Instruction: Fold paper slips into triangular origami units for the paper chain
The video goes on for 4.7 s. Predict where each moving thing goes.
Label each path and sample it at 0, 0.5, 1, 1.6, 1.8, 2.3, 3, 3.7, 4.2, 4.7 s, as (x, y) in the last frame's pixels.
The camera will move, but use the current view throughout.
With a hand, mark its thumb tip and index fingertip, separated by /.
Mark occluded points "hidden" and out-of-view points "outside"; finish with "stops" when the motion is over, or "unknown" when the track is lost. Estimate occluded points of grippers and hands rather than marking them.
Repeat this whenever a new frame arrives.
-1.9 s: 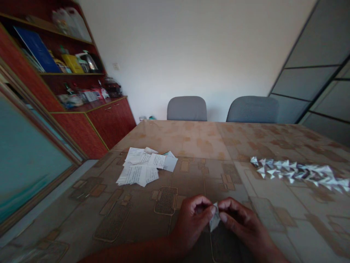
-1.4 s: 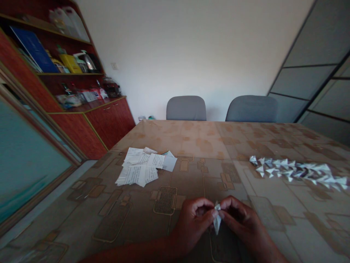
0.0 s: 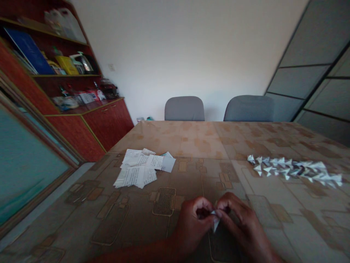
folded paper origami piece: (215, 219) (214, 210) (214, 210) (215, 214) (214, 214) (215, 205) (216, 210) stops
left hand: (216, 217)/(212, 217) (215, 209)/(210, 212) (214, 207)/(211, 201) (215, 210)/(213, 216) (214, 209)/(211, 215) (219, 238)/(218, 224) (220, 235)/(220, 221) (219, 240)/(221, 224) (219, 245)/(220, 225) (214, 250)/(218, 231)
right hand: (217, 210)/(221, 220) (216, 208)/(217, 213) (216, 208)/(221, 213) (217, 208)/(221, 217) (218, 208)/(220, 214) (222, 210)/(219, 210) (218, 200)/(219, 203) (218, 198)/(219, 201) (220, 207)/(219, 204) (220, 206)/(215, 193)

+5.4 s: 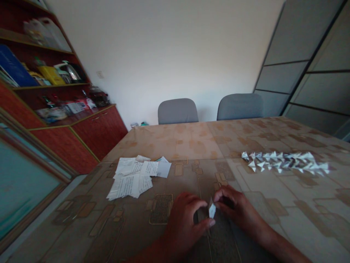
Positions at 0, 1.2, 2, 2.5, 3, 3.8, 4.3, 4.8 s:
folded paper origami piece: (212, 210) (210, 216) (208, 216) stops
left hand: (212, 222)/(208, 209) (209, 224)/(209, 219) (208, 229)/(207, 222) (207, 218)/(204, 217) (205, 220)/(201, 220) (207, 219)/(204, 215) (206, 212)/(201, 214) (207, 213)/(200, 215)
right hand: (217, 202)/(216, 207) (217, 218)/(216, 224) (215, 226)/(218, 227) (214, 218)/(218, 225) unknown

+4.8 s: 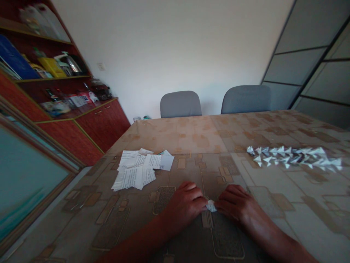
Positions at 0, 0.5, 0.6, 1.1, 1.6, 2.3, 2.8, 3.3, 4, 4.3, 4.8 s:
left hand: (210, 206)/(202, 207) (210, 206)/(202, 207) (212, 209)/(204, 207) (210, 205)/(204, 207) (209, 204)/(205, 205) (208, 201)/(203, 206) (207, 200)/(205, 203) (203, 199)/(203, 200) (206, 204)/(209, 204) stops
right hand: (215, 210)/(220, 214) (215, 209)/(219, 214) (216, 211)/(219, 215) (213, 208)/(219, 214) (214, 205)/(221, 213) (213, 204)/(221, 213) (217, 201)/(217, 208) (215, 201)/(218, 207) (221, 199)/(221, 202) (216, 205)/(215, 208) (218, 208)/(220, 213)

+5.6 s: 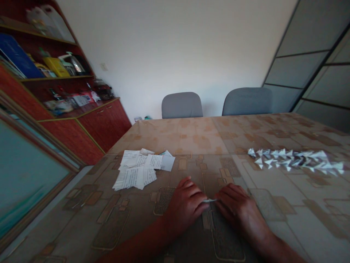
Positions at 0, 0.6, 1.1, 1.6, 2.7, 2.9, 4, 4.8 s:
folded paper origami piece: (210, 201) (213, 202) (215, 206) (215, 203) (212, 212) stops
left hand: (209, 202)/(206, 204) (209, 201)/(206, 205) (211, 207)/(208, 212) (208, 202)/(208, 208) (213, 217)/(210, 213) (213, 215)/(210, 214) (211, 213)/(209, 211) (208, 209)/(207, 211)
right hand: (216, 199)/(216, 208) (218, 202)/(220, 211) (217, 203)/(221, 212) (219, 200)/(225, 211) (217, 214)/(216, 216) (217, 214)/(216, 216) (216, 212)/(218, 216) (216, 209)/(218, 215)

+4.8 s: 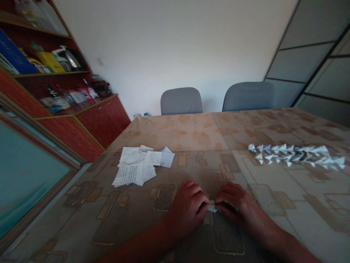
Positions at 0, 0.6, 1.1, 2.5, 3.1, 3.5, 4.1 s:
folded paper origami piece: (212, 207) (212, 207) (212, 207) (215, 205) (211, 203) (212, 199) (213, 198)
left hand: (208, 204)/(207, 207) (209, 204)/(207, 206) (209, 204)/(208, 205) (209, 207)/(209, 208) (209, 205)/(208, 198) (207, 198)/(209, 206) (212, 199)/(212, 201)
right hand: (216, 204)/(218, 210) (216, 201)/(216, 206) (216, 201)/(217, 206) (224, 208)/(226, 215) (218, 198)/(219, 205) (218, 200)/(217, 202) (218, 199)/(215, 202)

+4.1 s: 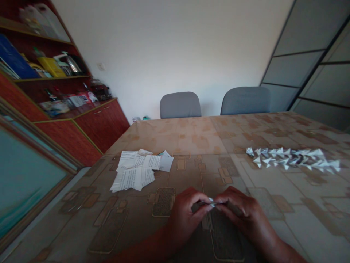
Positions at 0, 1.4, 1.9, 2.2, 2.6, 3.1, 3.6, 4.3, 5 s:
left hand: (211, 204)/(211, 206) (210, 203)/(214, 202) (210, 203)/(214, 206) (209, 201)/(213, 205) (212, 206)/(215, 211) (213, 209)/(216, 214) (210, 205)/(216, 212) (208, 203)/(212, 211) (210, 204)/(213, 215)
right hand: (217, 203)/(214, 207) (218, 203)/(213, 203) (220, 202)/(213, 197) (219, 206)/(215, 207) (218, 207)/(213, 209) (217, 205)/(218, 211) (214, 204)/(215, 207) (217, 199)/(218, 208) (216, 203)/(216, 211)

